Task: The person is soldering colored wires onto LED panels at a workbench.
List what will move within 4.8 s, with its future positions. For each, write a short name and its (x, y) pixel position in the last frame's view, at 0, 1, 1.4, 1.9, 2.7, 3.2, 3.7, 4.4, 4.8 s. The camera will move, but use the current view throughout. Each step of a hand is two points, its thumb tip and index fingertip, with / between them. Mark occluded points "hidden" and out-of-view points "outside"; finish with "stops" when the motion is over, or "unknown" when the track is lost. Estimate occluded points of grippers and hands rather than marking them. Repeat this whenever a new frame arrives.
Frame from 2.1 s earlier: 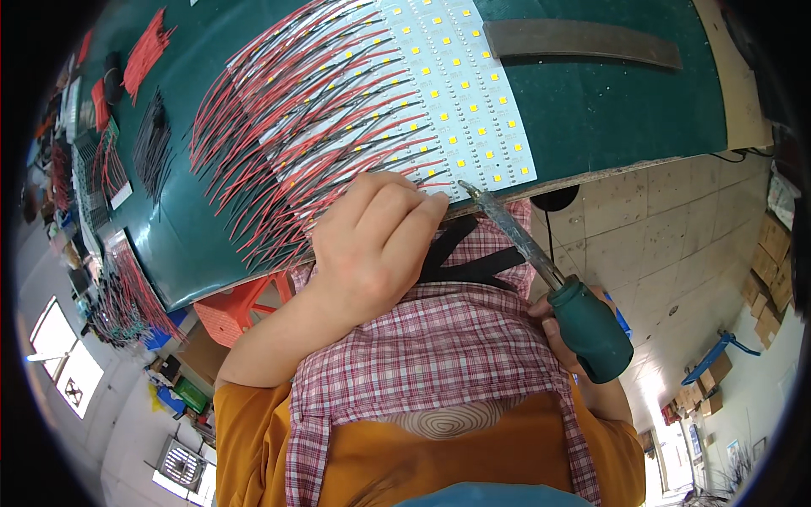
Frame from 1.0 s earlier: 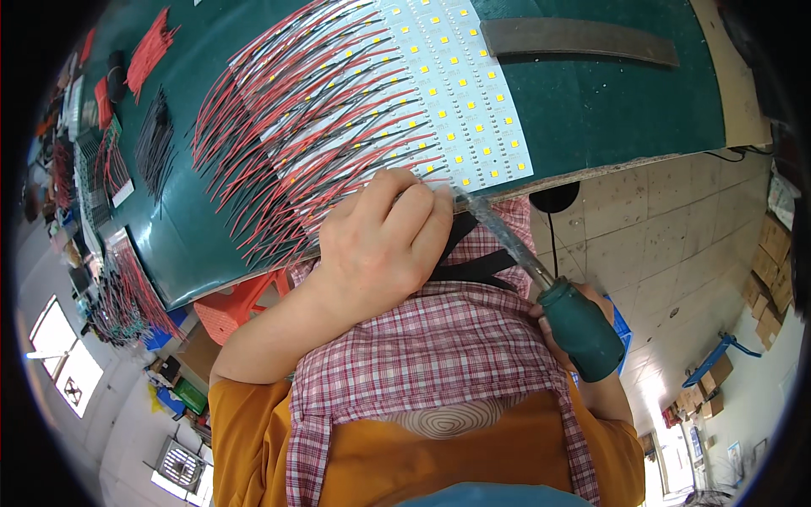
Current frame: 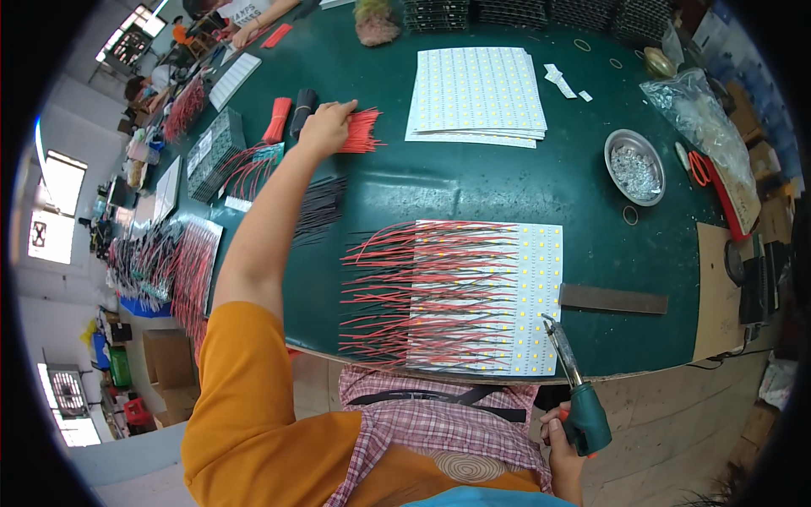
green soldering gun: (582, 393) (578, 404) (585, 392) (597, 324) (579, 342) (590, 341) (578, 351) (583, 362) (572, 368)
small bunch of red wires: (360, 129) hidden hidden (528, 236) (529, 241) (530, 238) (528, 255) (528, 265) (526, 268)
left hand: (349, 119)/(357, 105) (374, 142)/(370, 141) (399, 156)/(400, 158) (508, 235)/(521, 226) (510, 248)/(523, 234) (511, 248)/(522, 232) (510, 263)/(524, 248) (511, 269)/(526, 253) (507, 276)/(525, 260)
right hand: (552, 421)/(562, 405) (539, 428)/(548, 409) (549, 415)/(555, 403) (555, 362)/(560, 347) (539, 388)/(548, 358) (551, 380)/(556, 359) (558, 378)/(560, 361) (555, 390)/(562, 367) (557, 392)/(556, 378)

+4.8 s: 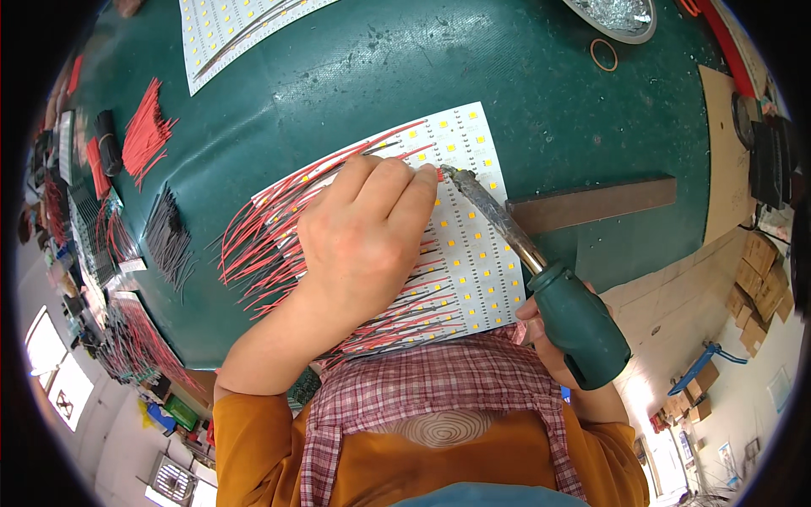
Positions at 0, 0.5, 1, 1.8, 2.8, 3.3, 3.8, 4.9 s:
green soldering gun: (550, 279) (570, 275) (557, 294) (562, 302) (562, 307) (553, 315) (553, 315) (554, 322)
small bunch of red wires: (438, 176) (437, 173) (447, 195) (452, 214) (450, 215) (456, 230) (459, 234) (456, 247)
left hand: (412, 205)/(429, 173) (410, 204)/(427, 175) (419, 223)/(435, 193) (421, 234)/(439, 204) (419, 238)/(439, 214) (426, 259)/(446, 229) (434, 256)/(449, 233) (427, 263)/(446, 242)
right hand: (537, 312)/(532, 300) (530, 324)/(538, 297) (535, 323)/(532, 315) (530, 336)/(530, 324) (531, 343)/(532, 323) (530, 341)/(530, 333) (528, 343)/(529, 335) (532, 348)/(532, 339)

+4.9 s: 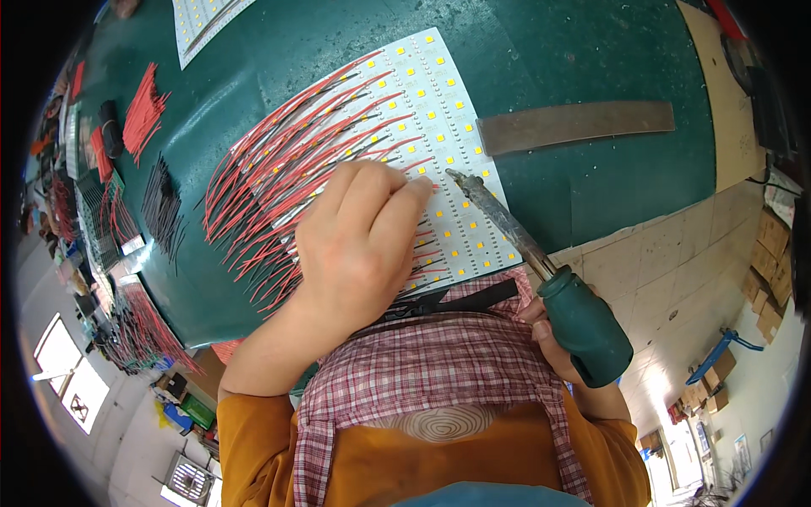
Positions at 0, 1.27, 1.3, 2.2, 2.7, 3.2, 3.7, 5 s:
green soldering gun: (559, 283) (554, 295) (552, 297) (575, 282) (577, 249) (576, 261) (571, 269) (547, 300)
small bunch of red wires: hidden hidden hidden hidden (148, 101) (156, 80) hidden (446, 216)
left hand: (405, 209)/(422, 181) (414, 221)/(432, 196) (412, 220)/(432, 201) (425, 227)/(431, 198) (136, 99)/(136, 80) (141, 87)/(144, 79) (162, 100)/(162, 102) (427, 233)/(436, 214)
right hand: (536, 313)/(535, 303) (533, 320)/(531, 314) (532, 321)/(531, 315) (526, 323)/(528, 310) (545, 299)/(544, 275) (538, 307)/(539, 279) (528, 311)/(533, 283) (524, 326)/(529, 313)

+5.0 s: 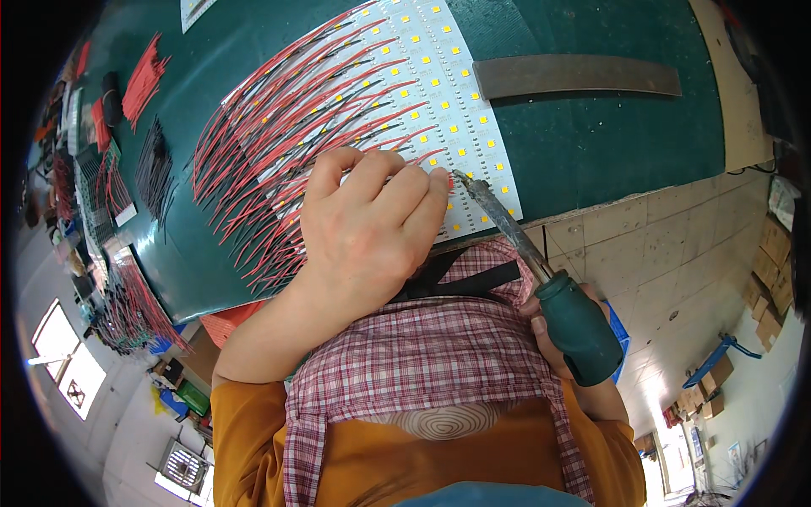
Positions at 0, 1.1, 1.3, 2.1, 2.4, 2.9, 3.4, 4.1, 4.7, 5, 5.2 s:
green soldering gun: (555, 286) (556, 297) (551, 297) (558, 299) (558, 308) (557, 306) (582, 266) (578, 141) (595, 171) (599, 181) (591, 193)
small bunch of red wires: (450, 185) (456, 198) (457, 196) (457, 207) (458, 211) (460, 207) (451, 136) (433, 31) (454, 56) (455, 57) (451, 73)
left hand: (428, 200)/(439, 178) (431, 220)/(448, 195) (435, 218)/(451, 194) (428, 221)/(448, 204) (428, 227)/(448, 208) (431, 228)/(452, 205) (436, 238)/(453, 218) (402, 44)/(418, 21) (425, 69)/(438, 43) (425, 63)/(440, 50) (418, 77)/(437, 53)
right hand: (530, 315)/(535, 301) (536, 316)/(539, 310) (535, 315)/(537, 310) (538, 321)/(538, 314) (538, 324)/(540, 317) (534, 326)/(538, 320) (551, 300)/(550, 284) (547, 216)/(541, 192) (555, 248)/(554, 218) (557, 255)/(559, 229) (547, 262)/(552, 235)

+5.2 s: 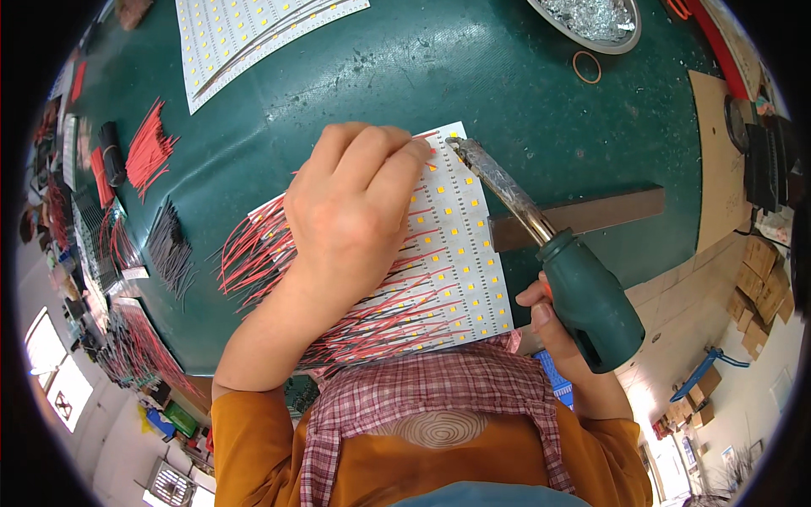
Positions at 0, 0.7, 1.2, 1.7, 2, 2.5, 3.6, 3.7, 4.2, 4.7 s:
green soldering gun: (559, 248) (570, 237) (557, 256) (543, 264) (566, 260) (550, 269) (555, 274) (553, 278) (540, 283) (559, 274)
small bunch of red wires: (430, 157) (436, 164) (441, 169) (440, 174) (441, 169) (443, 181) (438, 179) (444, 192) hidden hidden
left hand: (400, 168)/(415, 148) (407, 177)/(420, 152) (412, 193)/(426, 168) (416, 194)/(431, 169) (415, 192)/(428, 169) (415, 204)/(432, 179) (416, 203)/(432, 179) (415, 212)/(433, 187) (420, 208)/(437, 188) (418, 199)/(434, 180)
right hand: (520, 311)/(523, 290) (528, 306)/(530, 277) (525, 316)/(525, 295) (530, 313)/(522, 298) (522, 321)/(524, 296) (534, 318)/(529, 295) (518, 323)/(521, 303) (517, 326)/(520, 305) (513, 331)/(516, 307) (523, 325)/(526, 308)

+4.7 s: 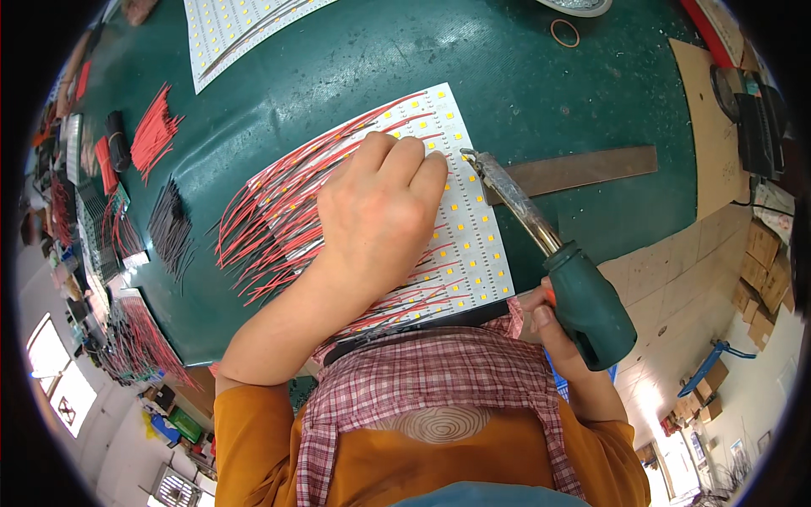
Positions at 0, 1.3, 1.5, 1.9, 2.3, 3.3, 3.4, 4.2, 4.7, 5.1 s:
green soldering gun: (564, 260) (545, 280) (543, 277) (553, 267) (641, 225) (629, 209) (618, 212) (588, 220) (587, 225) (589, 228)
small bunch of black wires: hidden hidden hidden hidden (168, 199) (168, 199) (170, 190) (148, 188) (150, 186) (146, 173)
left hand: (419, 181)/(435, 161) (429, 182)/(437, 176) (426, 181)/(435, 176) (429, 180)/(430, 175) (407, 147)/(396, 108) (164, 191)/(163, 174) (171, 188)/(171, 176) (156, 187)/(154, 182) (155, 190)/(155, 191) (149, 195)/(152, 194)
right hand: (528, 314)/(530, 296) (532, 313)/(526, 305) (533, 312)/(527, 304) (521, 314)/(523, 291) (579, 273)/(592, 240) (588, 258)/(599, 225) (575, 263)/(586, 227) (551, 272)/(561, 238) (549, 276)/(559, 243) (551, 278)/(560, 245)

